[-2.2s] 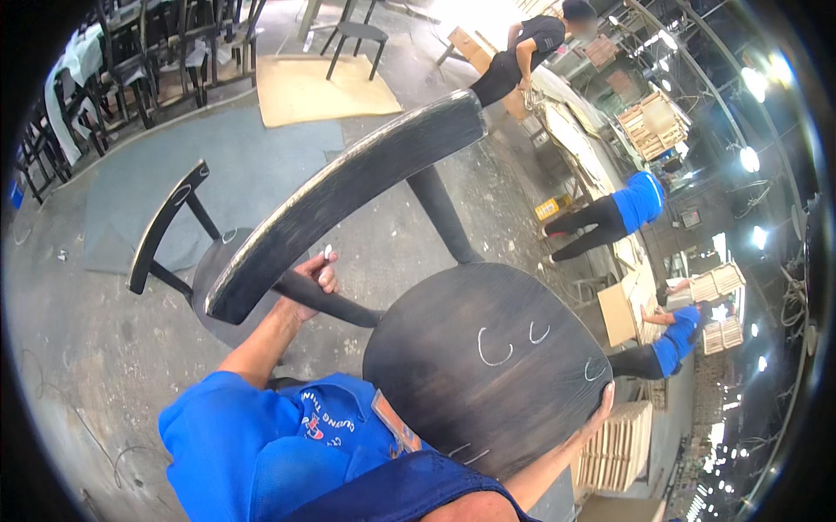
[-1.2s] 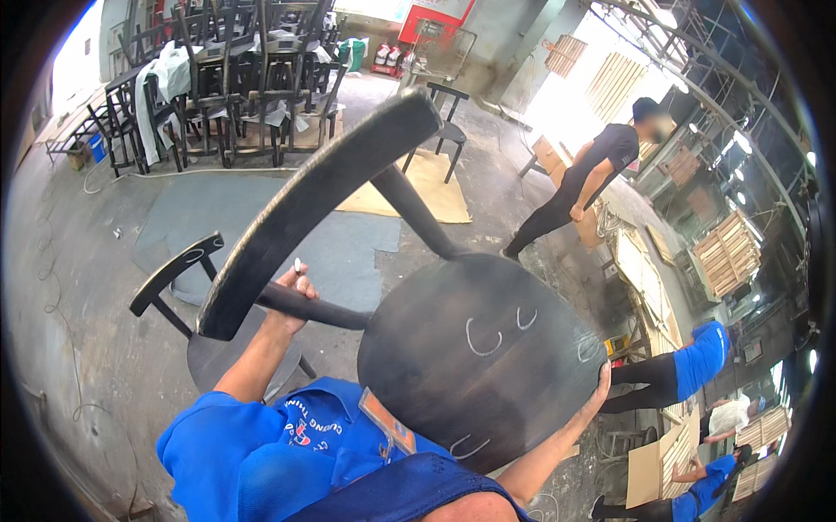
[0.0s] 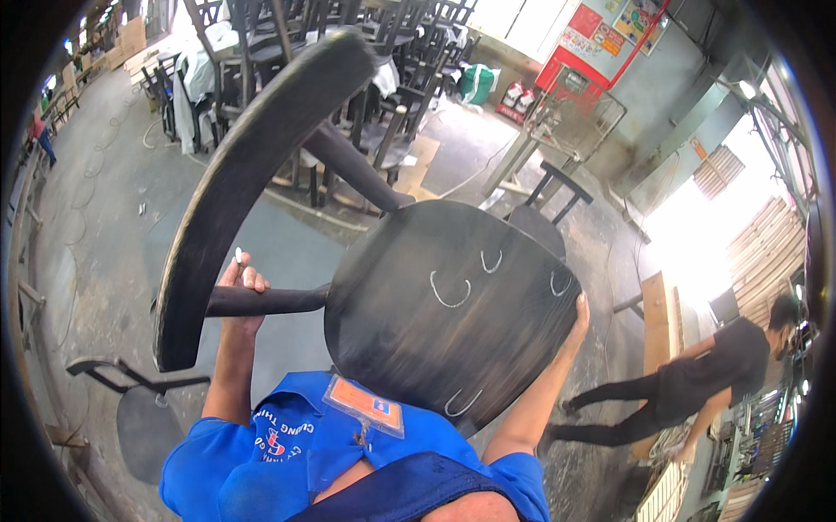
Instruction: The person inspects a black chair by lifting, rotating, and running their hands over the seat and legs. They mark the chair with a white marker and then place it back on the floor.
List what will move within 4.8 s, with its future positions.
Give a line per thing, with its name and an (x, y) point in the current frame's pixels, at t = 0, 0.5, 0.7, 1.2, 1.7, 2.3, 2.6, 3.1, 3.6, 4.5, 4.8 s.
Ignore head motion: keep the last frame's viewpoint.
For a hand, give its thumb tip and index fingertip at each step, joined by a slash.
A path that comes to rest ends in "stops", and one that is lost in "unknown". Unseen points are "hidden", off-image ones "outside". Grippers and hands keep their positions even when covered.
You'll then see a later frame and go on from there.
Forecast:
black chair with chalk marks: (444, 307) (495, 213) (498, 207) (489, 198) (473, 199) (478, 196) (485, 197) (477, 206) (477, 206) hidden hidden
white chalk marker: (239, 256) hidden hidden hidden hidden hidden hidden (439, 152) (446, 218) (521, 434) outside
left hand: (232, 260)/(246, 254) (420, 93)/(427, 98) (441, 102)/(443, 108) (455, 112)/(459, 118) (461, 132)/(462, 137) (463, 134)/(465, 140) (470, 135)/(471, 140) (442, 151)/(441, 155) (449, 217)/(443, 219) (525, 437)/(518, 442) outside
right hand: (583, 294)/(570, 285) (575, 261)/(561, 253) (562, 255)/(550, 249) (541, 256)/(533, 254) (512, 262)/(501, 262) (504, 252)/(494, 249) (506, 249)/(499, 246) (509, 250)/(499, 258) (484, 294)/(480, 301) (524, 440)/(527, 443) outside

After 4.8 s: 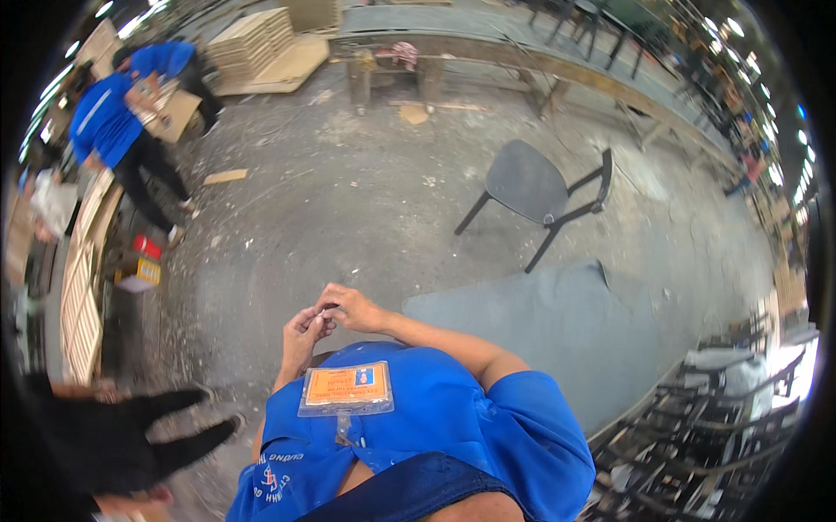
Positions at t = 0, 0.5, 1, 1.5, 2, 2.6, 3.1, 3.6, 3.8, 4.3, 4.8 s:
white chalk marker: (321, 315) (407, 175) (414, 89) (516, 76) (541, 57) (598, 82) (627, 72) (592, 35) (596, 34) hidden hidden
black wooden chair: hidden hidden (611, 24) (611, 24) (611, 24) (611, 24) (611, 24) (611, 24) (611, 24) (615, 28) (645, 49)
left hand: (322, 319)/(325, 310) (405, 173)/(411, 177) (413, 90)/(417, 95) (495, 69)/(497, 75) (534, 54)/(537, 55) (597, 79)/(599, 80) (627, 70)/(627, 73) (593, 35)/(593, 38) (596, 33)/(595, 35) (603, 39)/(602, 40) (635, 56)/(634, 58)
right hand: (327, 316)/(321, 309) (409, 176)/(409, 169) (416, 89)/(414, 86) (515, 74)/(518, 76) (543, 57)/(544, 58) (601, 84)/(599, 87) (648, 112)/(646, 116) (643, 69)/(642, 70) (642, 63)/(641, 65) (627, 47)/(626, 48) (660, 75)/(661, 75)

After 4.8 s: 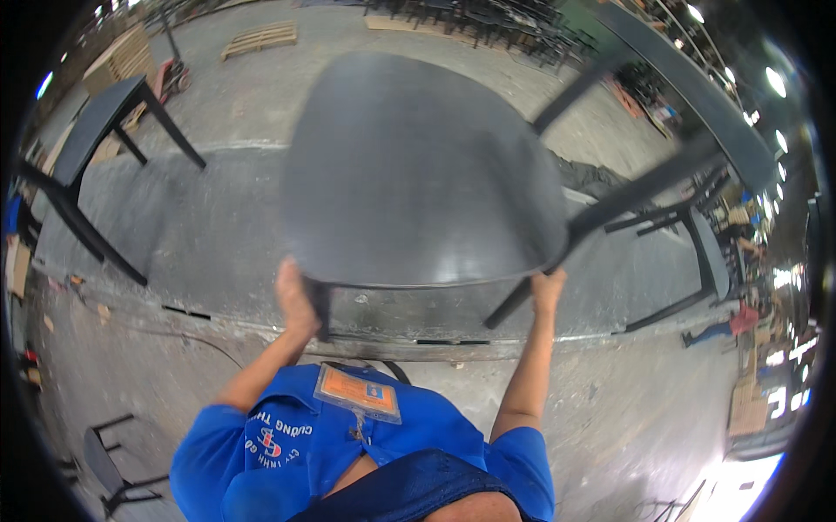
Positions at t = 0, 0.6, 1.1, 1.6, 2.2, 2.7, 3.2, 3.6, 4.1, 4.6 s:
white chalk marker: hidden (373, 250) (170, 300) (131, 363) (100, 326) (84, 280) (44, 182) (67, 189) hidden hidden
black wooden chair: (421, 176) (557, 154) (465, 137) stops
black wooden chair: (94, 130) (94, 130) (94, 130) (94, 130) (94, 130) (94, 130) (94, 130) (94, 130) (118, 126) (123, 122)
air blow gun with hose: (72, 281) (72, 281) (72, 281) (72, 281) (72, 281) (72, 281) (83, 280) (68, 246) (83, 233) (77, 267)
left hand: (287, 267)/(304, 264) (372, 250)/(381, 254) (165, 298)/(169, 292) (124, 353)/(124, 351) (99, 329)/(95, 323) (87, 289)/(91, 277) (91, 288)/(87, 291) (71, 242)/(78, 241) (88, 238)/(93, 234) (85, 272)/(92, 263)
right hand: (531, 267)/(537, 265) (558, 283)/(581, 285) (263, 266)/(262, 257) (73, 210)/(70, 199) (82, 281)/(81, 277) (84, 281)/(84, 279) (45, 185)/(46, 179) (67, 195)/(72, 187) (151, 244)/(152, 246) (185, 266)/(183, 266)

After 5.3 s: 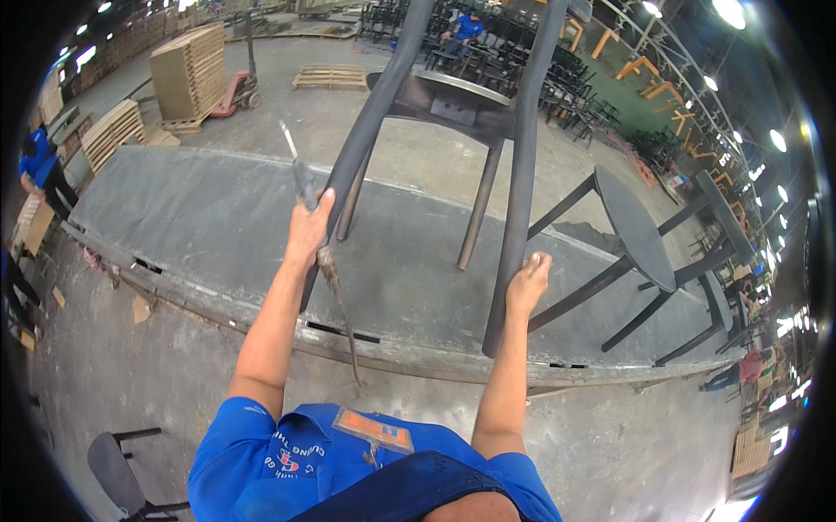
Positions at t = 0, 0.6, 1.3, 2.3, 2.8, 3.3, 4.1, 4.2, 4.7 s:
white chalk marker: (534, 258) (529, 246) (501, 255) (492, 265) (492, 266) (502, 243) (500, 242) (498, 244) (493, 261)
black wooden chair: (444, 104) (466, 145) (437, 108) (430, 99) (426, 101) (426, 86) (416, 89) (417, 90) (418, 97)
air blow gun with hose: (304, 183) (309, 201) (249, 239) (340, 37) (355, 48) (360, 184) (230, 381) (243, 376) (334, 283)
left hand: (334, 193)/(331, 196) (316, 187)/(301, 189) (276, 258)/(260, 266) (364, 42)/(341, 49) (401, 17)/(387, 3) (366, 197)/(342, 160) (240, 393)/(231, 371) (264, 398)/(256, 372) (347, 306)/(328, 261)
right hand: (537, 257)/(538, 258) (537, 239)/(535, 241) (502, 252)/(503, 255) (492, 261)/(494, 263) (494, 261)/(495, 262) (501, 239)/(502, 240) (499, 237)/(500, 240) (498, 239)/(499, 242) (494, 257)/(495, 257)

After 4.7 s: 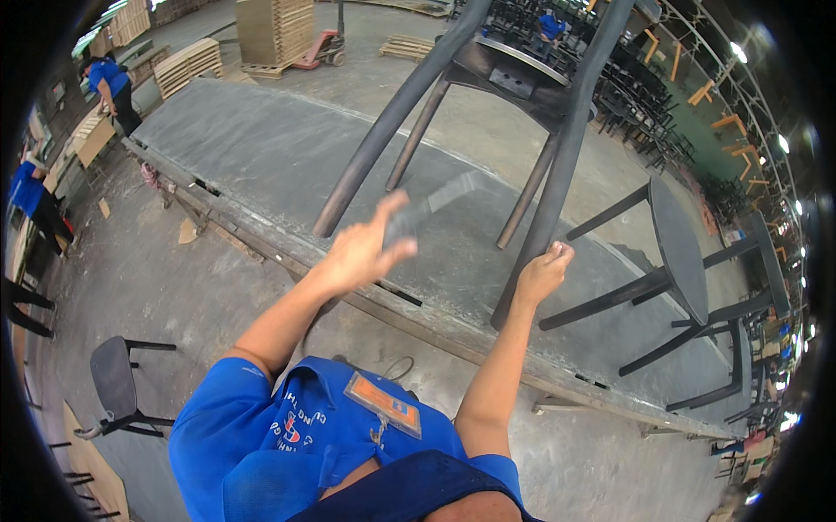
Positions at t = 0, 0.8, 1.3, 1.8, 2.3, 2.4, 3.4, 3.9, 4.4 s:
white chalk marker: (556, 248) (550, 274) (558, 270) (579, 256) (586, 237) (589, 230) (579, 216) (562, 221) (537, 241)
black wooden chair: (512, 78) (514, 84) (498, 73) (505, 72) (501, 70) (500, 67) (515, 81) (491, 60) (495, 68)
air blow gun with hose: (408, 222) outside (496, 74) (378, 262) (378, 273) (371, 269) (396, 286) (391, 296) (381, 282)
left hand: (412, 250)/(403, 204) outside (518, 103)/(498, 84) (392, 274)/(381, 272) (393, 283)/(379, 293) (385, 278)/(373, 290) (406, 298)/(390, 303) (403, 305)/(396, 318) (475, 265)/(480, 263)
right hand: (559, 244)/(559, 245) (552, 271)/(552, 270) (559, 265)/(557, 267) (578, 251)/(574, 256) (586, 231)/(579, 236) (588, 222)/(581, 229) (581, 211)/(579, 216) (566, 215)/(564, 220) (542, 237)/(535, 240)

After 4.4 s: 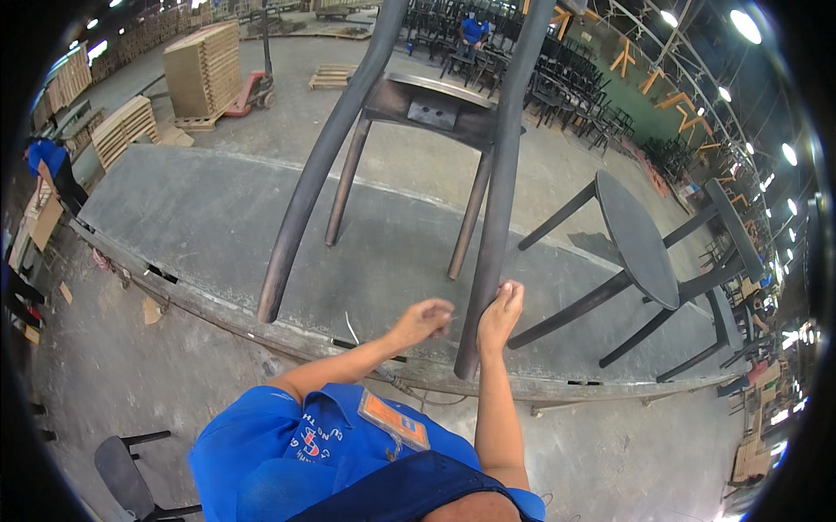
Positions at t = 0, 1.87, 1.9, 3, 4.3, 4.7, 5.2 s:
white chalk marker: (504, 287) (322, 245) (307, 242) (291, 259) (277, 309) (281, 294) (279, 273)
black wooden chair: (435, 111) (419, 107) (417, 106) (376, 98) (293, 92) (290, 91) (313, 83)
left hand: (446, 319)/(450, 314) (325, 248)/(329, 238) (310, 247)/(312, 237) (291, 266)/(289, 255) (274, 316)/(278, 308) (274, 307)/(276, 298) (276, 277)/(279, 267)
right hand: (509, 283)/(502, 286) (492, 283)/(485, 291) (493, 281)/(486, 289) (483, 257)/(500, 248) outside outside (335, 72)/(348, 36)

